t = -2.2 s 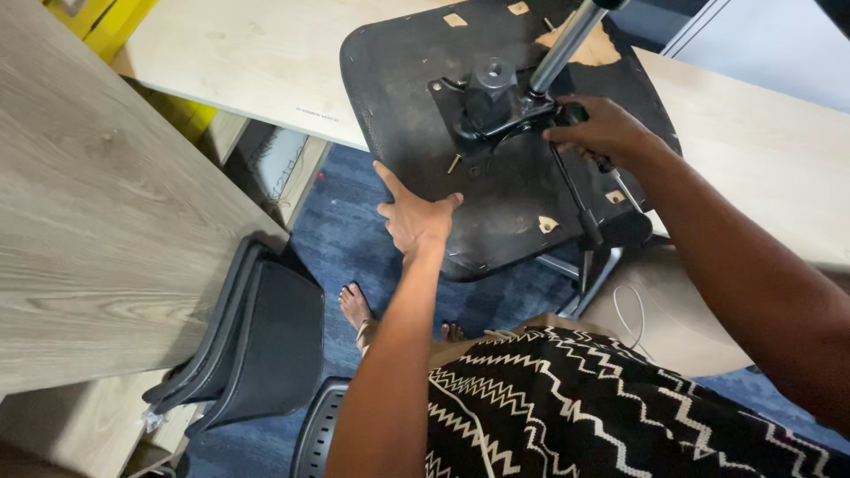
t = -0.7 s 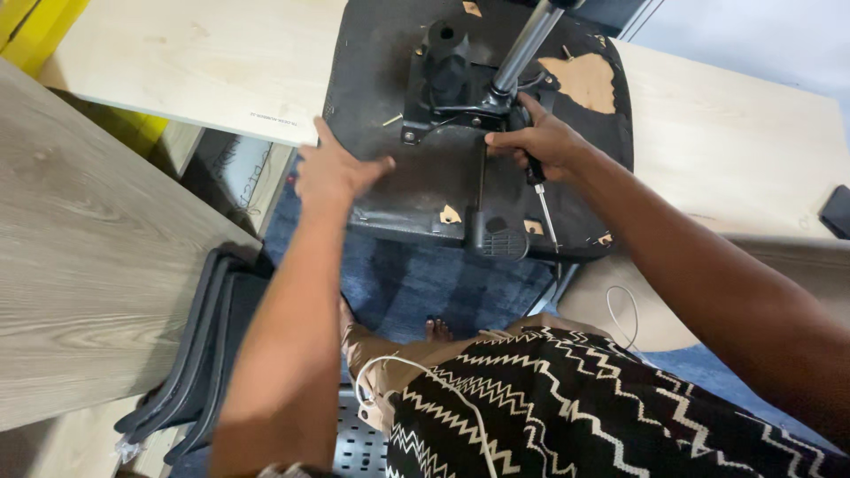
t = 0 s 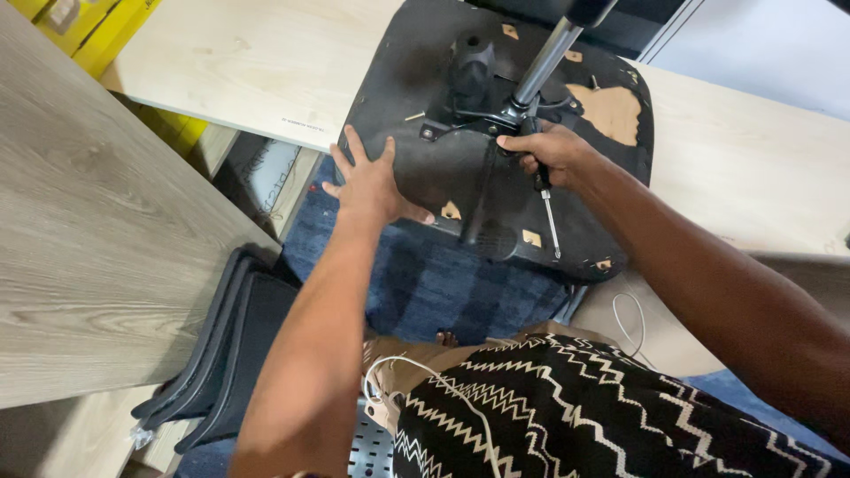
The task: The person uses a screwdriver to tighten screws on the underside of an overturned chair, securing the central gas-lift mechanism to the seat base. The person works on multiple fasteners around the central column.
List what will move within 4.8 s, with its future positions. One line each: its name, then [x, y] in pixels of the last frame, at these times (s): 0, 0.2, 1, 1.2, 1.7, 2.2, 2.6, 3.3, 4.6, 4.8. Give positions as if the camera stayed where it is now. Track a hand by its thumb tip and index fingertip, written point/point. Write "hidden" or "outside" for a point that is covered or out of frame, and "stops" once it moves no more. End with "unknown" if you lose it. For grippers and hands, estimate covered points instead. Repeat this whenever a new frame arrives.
black office chair: [497, 122] [501, 125] [496, 140] [497, 139] [498, 132] [487, 124] [478, 122] [475, 119] [478, 130] [478, 130]
black-handled screwdriver: [545, 190] [545, 193] [616, 148] [612, 150] [603, 153] [590, 146] [557, 130] [531, 115] [521, 139] [523, 136]
left hand: [430, 228]/[388, 138] [417, 222]/[389, 127] [504, 174]/[480, 158] [487, 162]/[483, 168] [476, 145]/[470, 155] [441, 127]/[447, 129] [424, 109]/[420, 108] [430, 123]/[419, 85] [469, 180]/[483, 157] [486, 186]/[489, 163]
right hand: [500, 141]/[512, 135] [504, 143]/[511, 141] [637, 79]/[639, 90] [629, 89]/[632, 96] [608, 103]/[616, 105] [596, 97]/[605, 98] [571, 97]/[575, 79] [533, 92]/[545, 73] [525, 120]/[533, 103] [523, 126]/[528, 102]

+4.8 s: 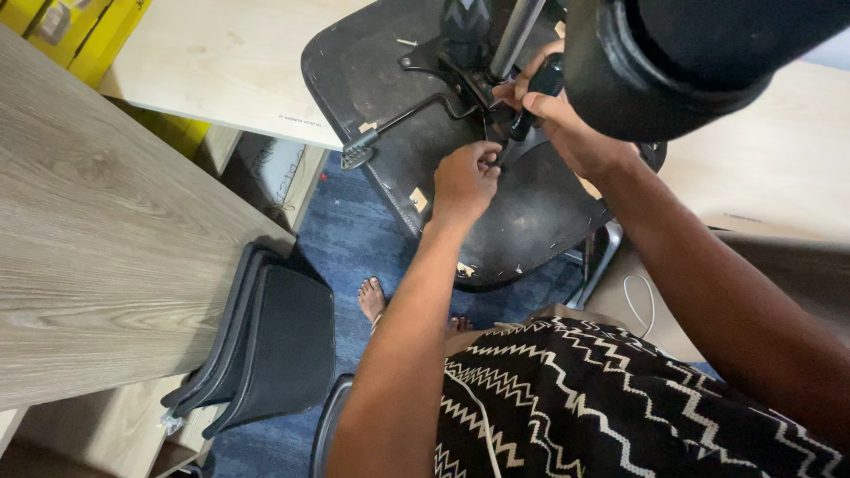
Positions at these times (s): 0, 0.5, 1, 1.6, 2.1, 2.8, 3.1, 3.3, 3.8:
left hand: [495, 170]/[497, 147] [481, 96]/[416, 74] outside outside [510, 146]/[515, 125] [503, 147]/[513, 138] stops
right hand: [527, 106]/[532, 80] [540, 82]/[544, 62] [547, 78]/[541, 47] [539, 72]/[537, 17] [536, 92]/[534, 67] [547, 89]/[538, 66] [545, 78]/[538, 67] [535, 57]/[534, 79] [535, 64]/[531, 77]

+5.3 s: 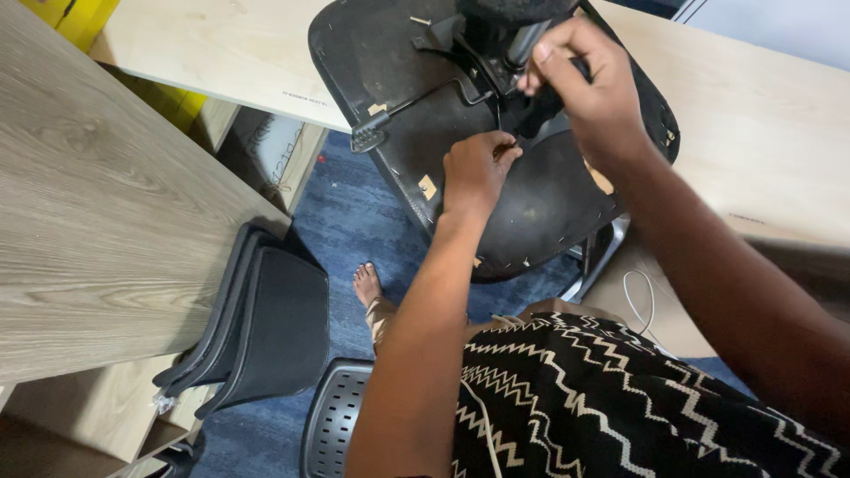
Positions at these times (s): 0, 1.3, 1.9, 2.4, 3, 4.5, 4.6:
black-handled screwdriver: [539, 114] [541, 105] [506, 113] [507, 165] [514, 140] [557, 112] [555, 111]
left hand: [521, 147]/[513, 138] [555, 119]/[540, 88] [543, 114]/[499, 107] [528, 165]/[527, 132] [544, 144]/[515, 112] [515, 164]/[512, 153] [514, 164]/[510, 154]
right hand: [542, 52]/[536, 69] [560, 92]/[550, 66] [509, 147]/[512, 116] [527, 184]/[510, 157] [530, 164]/[529, 134] [561, 126]/[548, 105] [553, 130]/[550, 100]

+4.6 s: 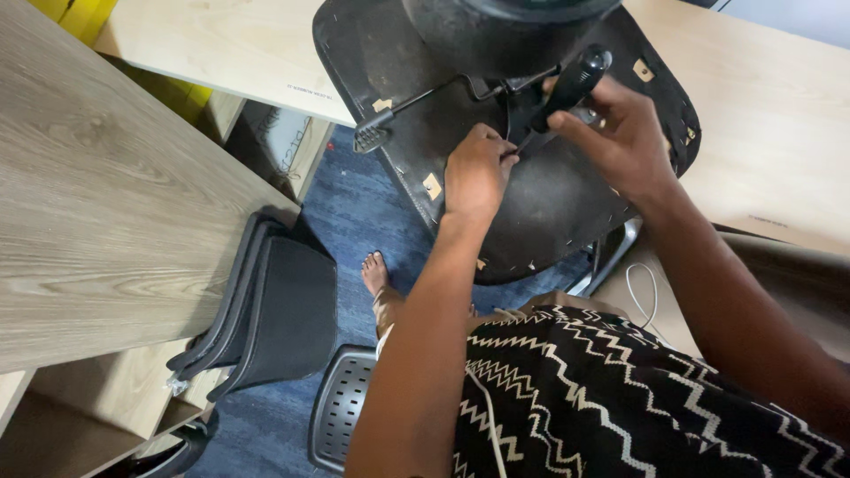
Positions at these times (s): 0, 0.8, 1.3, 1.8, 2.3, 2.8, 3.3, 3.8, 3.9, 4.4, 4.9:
black-handled screwdriver: [556, 104] [551, 108] [560, 111] [556, 110] [546, 110] [537, 106] [536, 108] [531, 109] [534, 104] [540, 100] [538, 97]
left hand: [515, 158]/[512, 147] [514, 156]/[514, 141] [515, 153]/[514, 149] [515, 156]/[508, 151] [506, 156]/[496, 151] [503, 146]/[499, 144] [504, 152]/[494, 150] [502, 154]/[497, 149] [503, 155]/[496, 151] [507, 156]/[492, 153] [502, 154]/[500, 139]
right hand: [553, 124]/[550, 93] [577, 92]/[581, 68] [572, 95]/[580, 64] [577, 91]/[586, 59] [566, 97]/[576, 66] [556, 95]/[560, 56] [562, 95]/[558, 60] [548, 104]/[543, 68] [561, 93]/[550, 58] [566, 87]/[554, 49] [571, 90]/[556, 53]

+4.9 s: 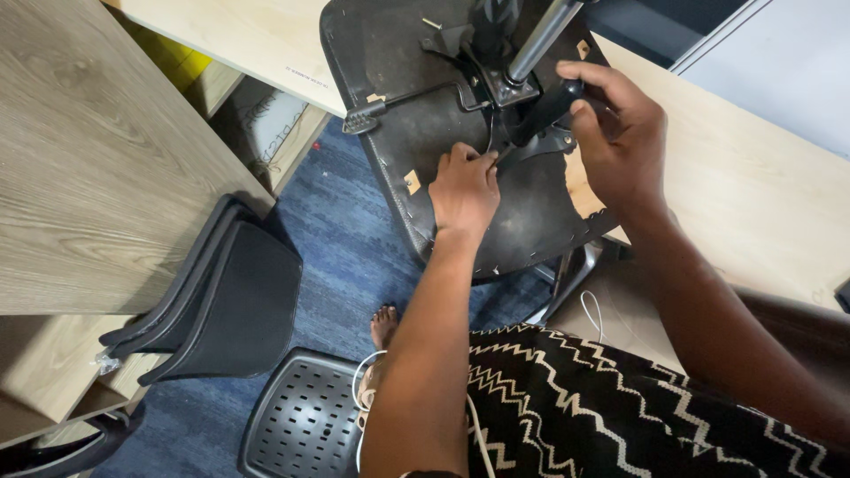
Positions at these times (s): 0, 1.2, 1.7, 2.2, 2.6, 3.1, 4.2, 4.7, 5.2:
black-handled screwdriver: [539, 117] [541, 129] [542, 129] [555, 124] [544, 124] [553, 122] [535, 133] [541, 127] [533, 127]
left hand: [495, 169]/[495, 155] [503, 176]/[487, 173] [503, 178]/[485, 173] [501, 179]/[482, 179] [497, 177]/[481, 178] [498, 176]/[483, 176] [495, 175]/[492, 166] stops
right hand: [577, 109]/[568, 72] [561, 115]/[560, 79] [567, 120]/[566, 82] [590, 110]/[590, 75] [574, 110]/[575, 77] [585, 107]/[580, 70] [563, 126]/[558, 88] [566, 118]/[577, 76] [541, 132]/[548, 87]

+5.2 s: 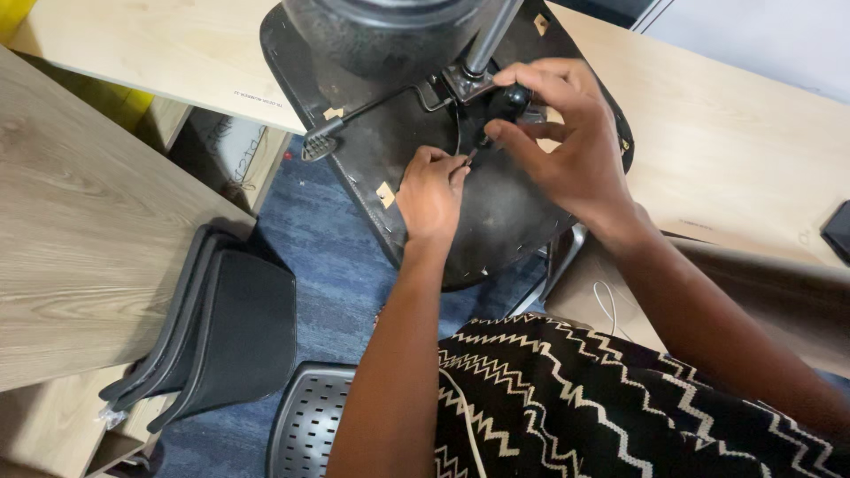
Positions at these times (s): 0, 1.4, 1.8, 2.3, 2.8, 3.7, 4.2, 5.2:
black-handled screwdriver: [495, 119] [499, 126] [496, 120] [507, 127] [500, 125] [499, 123] [502, 116] [515, 126]
left hand: [467, 168]/[461, 158] [467, 166]/[455, 159] [466, 166]/[460, 157] [468, 164]/[458, 157] [465, 170]/[459, 161] [482, 153]/[473, 157] [505, 134]/[499, 118] [517, 142]/[496, 121]
right hand: [500, 128]/[498, 82] [509, 118]/[511, 82] [503, 126]/[506, 83] [518, 113]/[524, 81] [515, 111]/[510, 74] [507, 130]/[510, 85] [530, 113]/[524, 75] [533, 103]/[538, 57]

